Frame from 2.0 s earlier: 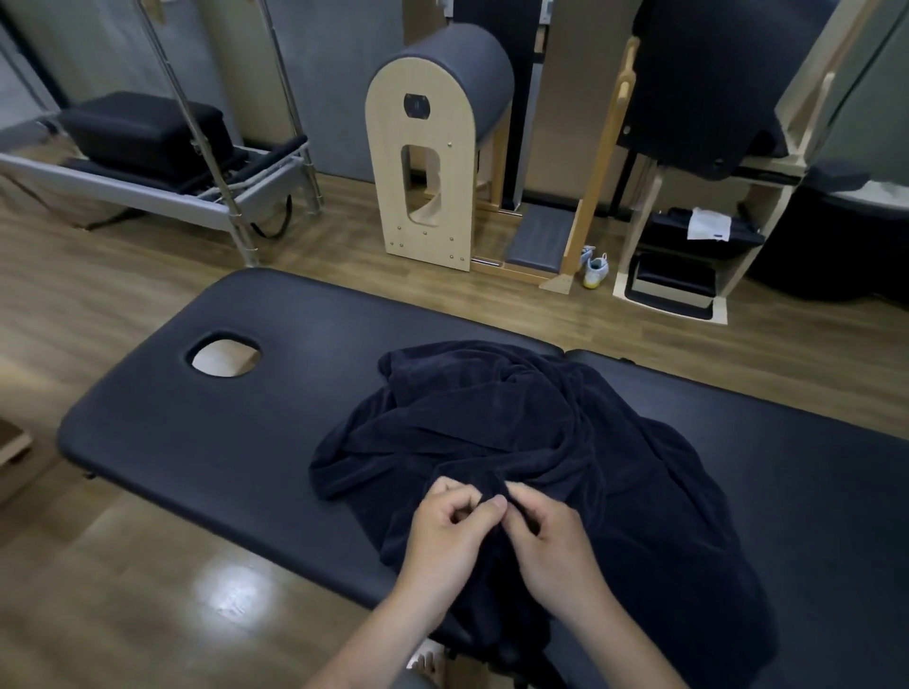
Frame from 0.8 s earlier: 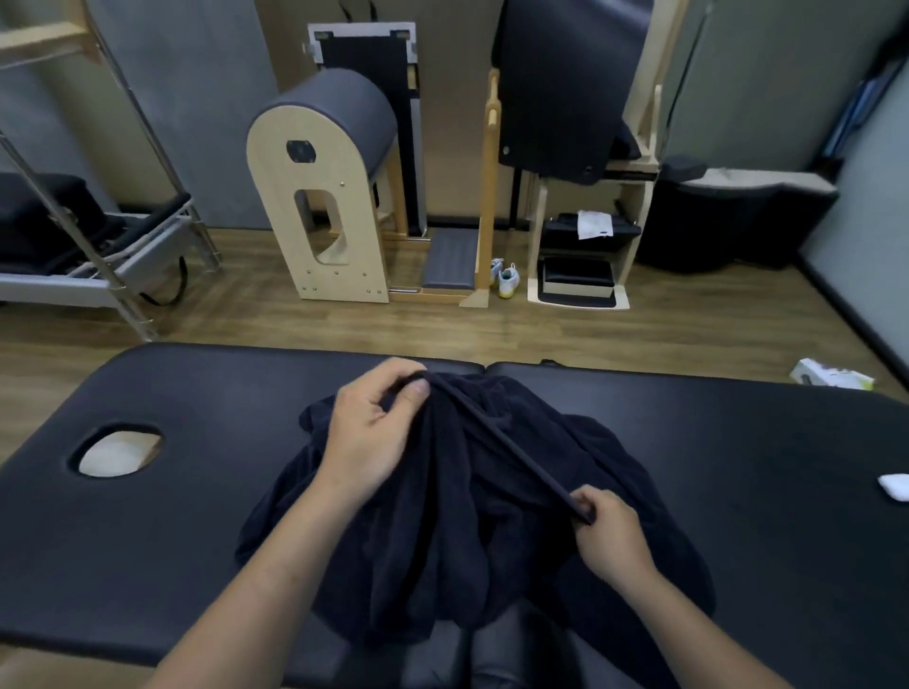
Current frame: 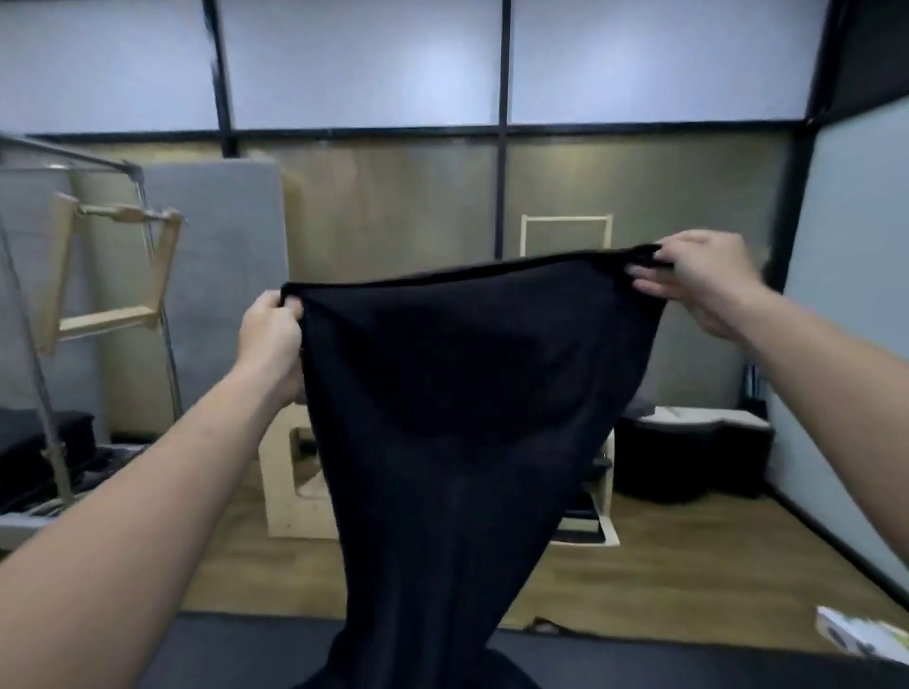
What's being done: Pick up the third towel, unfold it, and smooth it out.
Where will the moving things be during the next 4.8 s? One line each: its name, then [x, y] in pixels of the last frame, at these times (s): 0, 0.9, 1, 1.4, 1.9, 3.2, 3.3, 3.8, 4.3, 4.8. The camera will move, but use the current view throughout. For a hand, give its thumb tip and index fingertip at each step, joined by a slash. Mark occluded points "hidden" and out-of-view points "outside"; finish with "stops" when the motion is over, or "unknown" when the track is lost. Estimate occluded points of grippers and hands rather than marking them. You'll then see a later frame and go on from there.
dark navy towel with white logo: [454, 426] [464, 247] [467, 278] [465, 412] outside outside outside outside outside outside
left hand: [292, 301]/[304, 304] outside [261, 12]/[275, 30] [282, 180]/[309, 215] outside [324, 604]/[329, 592] [285, 543]/[300, 535] [445, 684]/[451, 655] outside [389, 574]/[408, 572]
right hand: [662, 263]/[649, 263] outside outside/[763, 8] [732, 186]/[710, 227] outside [582, 582]/[561, 591] [626, 523]/[598, 535] [662, 685]/outside outside outside

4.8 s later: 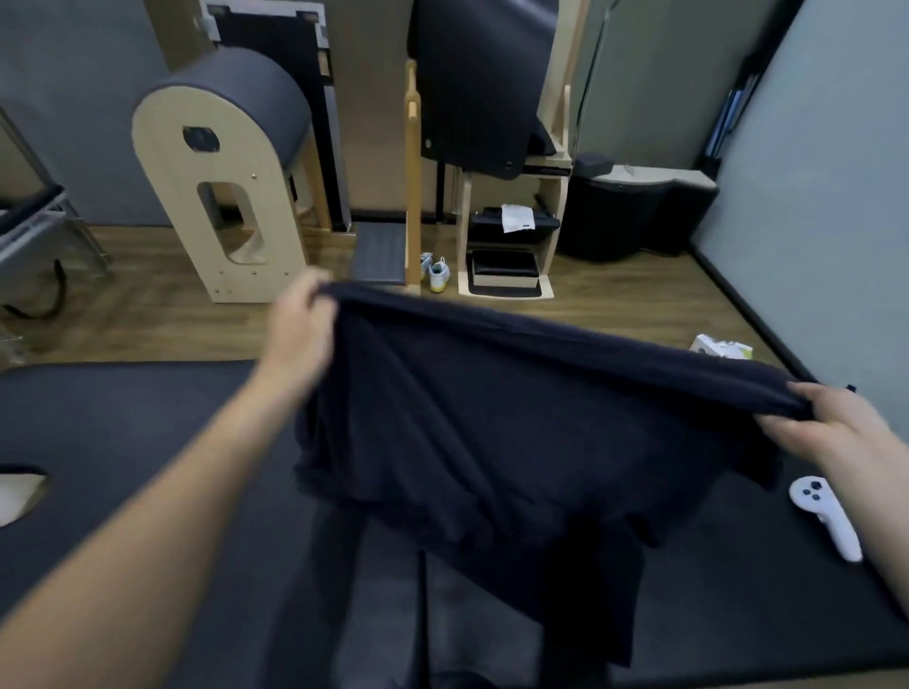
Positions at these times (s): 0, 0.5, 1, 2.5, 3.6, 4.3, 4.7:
dark navy towel with white logo: [518, 440] [483, 454] [450, 466] [502, 386] hidden [458, 434] [431, 490]

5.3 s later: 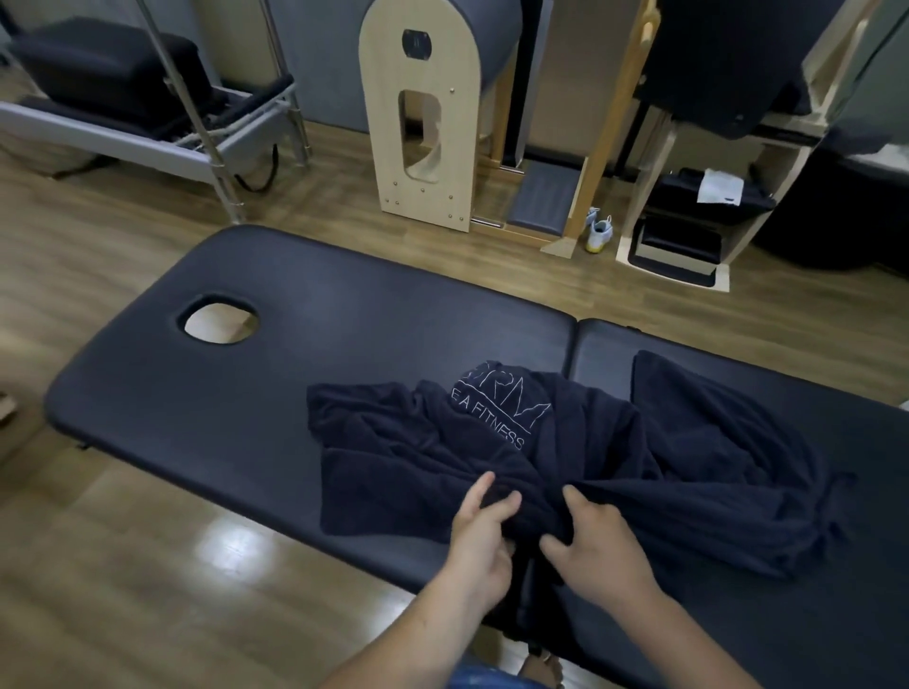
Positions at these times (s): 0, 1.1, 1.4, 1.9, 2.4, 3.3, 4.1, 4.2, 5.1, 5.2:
dark navy towel with white logo: [568, 462] [610, 467] [619, 466] [632, 470] [631, 483] [604, 472] [641, 486] [636, 481] [608, 481] [605, 481]
left hand: [523, 505]/[504, 471] [614, 486]/[601, 476] [636, 550]/[632, 514] [594, 529]/[607, 533] [572, 509]/[580, 507] [486, 393]/[492, 383] [610, 410]/[613, 395] [648, 442]/[651, 429] [621, 431]/[618, 414] [596, 429]/[607, 415]
right hand: [542, 531]/[561, 517] [651, 564]/[625, 539] [634, 541]/[607, 522] [682, 525]/[652, 522] [756, 549]/[748, 537] [887, 587]/[860, 579] [764, 400]/[777, 400] [668, 422]/[677, 419] [629, 458]/[601, 434] [641, 450]/[617, 423]

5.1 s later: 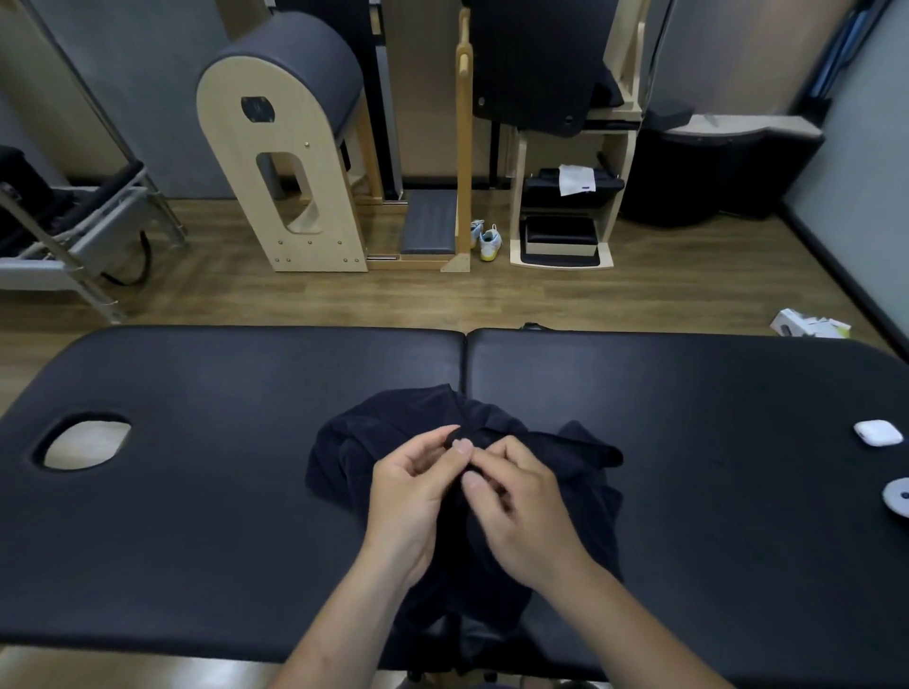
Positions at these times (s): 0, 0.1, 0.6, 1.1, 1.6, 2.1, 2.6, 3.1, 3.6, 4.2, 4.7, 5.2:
dark navy towel with white logo: [462, 497] [461, 497] [455, 498] [453, 496] [450, 492] [454, 510] [455, 523] [448, 514] [450, 515] [367, 243] outside outside
left hand: [464, 445]/[463, 428] [448, 449]/[456, 431] [457, 468]/[458, 446] [464, 474]/[466, 459] [483, 514]/[472, 484] [388, 613]/[391, 585] [334, 666]/[332, 631] outside outside/[337, 678] outside unknown
right hand: [469, 471]/[449, 453] [480, 458]/[455, 440] [463, 498]/[470, 485] [468, 494]/[487, 487] [465, 495]/[472, 492] [549, 549]/[524, 531] [577, 396]/[561, 396] [437, 403]/[423, 407] [462, 414]/[451, 418] outside unknown

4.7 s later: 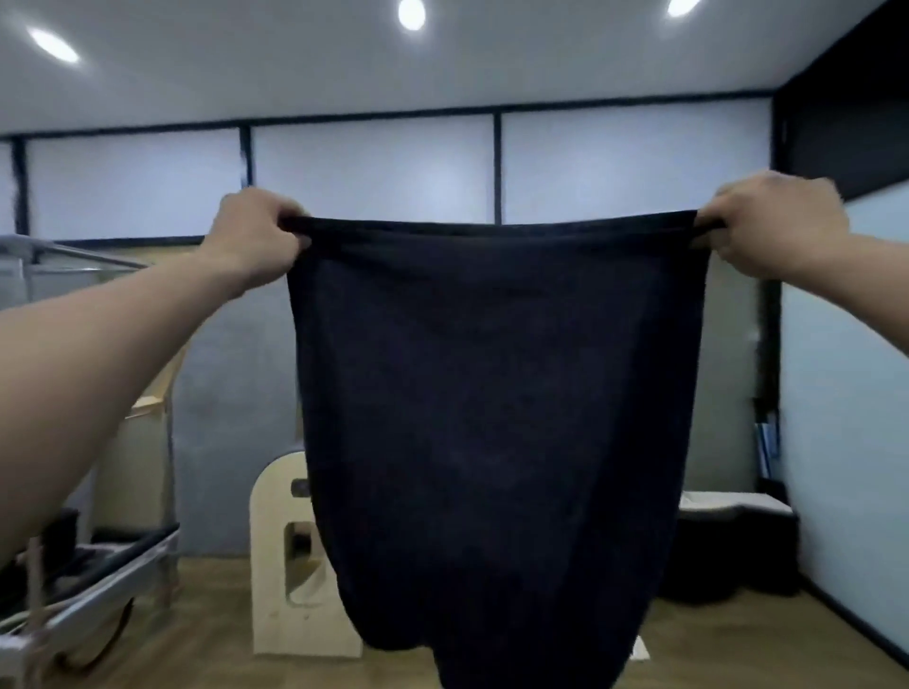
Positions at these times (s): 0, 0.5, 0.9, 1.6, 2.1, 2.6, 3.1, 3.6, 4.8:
dark navy towel with white logo: [497, 433] [552, 419] [573, 521] [562, 492] outside outside hidden hidden outside
left hand: [299, 237]/[311, 228] [363, 227]/[374, 223] [407, 336]/[421, 333] [352, 389]/[349, 379] unknown
right hand: [691, 241]/[687, 233] [771, 199]/[765, 196] [743, 322]/[720, 297] [825, 345]/[786, 340] unknown

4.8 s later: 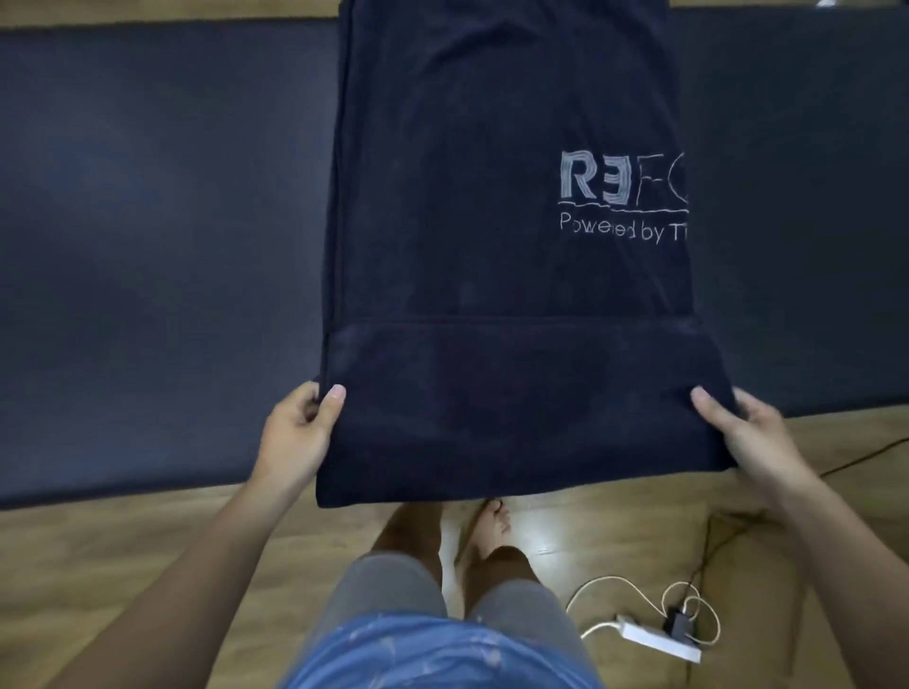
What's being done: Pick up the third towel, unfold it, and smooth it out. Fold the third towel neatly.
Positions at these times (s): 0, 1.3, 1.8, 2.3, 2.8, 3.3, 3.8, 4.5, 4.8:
dark navy towel with white logo: [511, 263] [539, 327] [536, 234] [519, 265] [522, 261] [518, 270] stops
left hand: [340, 387]/[341, 412] [357, 499]/[388, 499] [364, 297]/[372, 296] [370, 355]/[372, 330] [395, 325]/[366, 293] [480, 352]/[465, 297] [479, 353]/[466, 298] [511, 378]/[502, 332] [443, 328]/[394, 273]
right hand: [681, 393]/[679, 395] [791, 482]/[758, 490] [759, 293]/[712, 296] [694, 333]/[685, 354] [698, 315]/[715, 291] [580, 348]/[593, 297] [578, 348]/[591, 299] [528, 379]/[525, 328] [626, 328]/[637, 291]

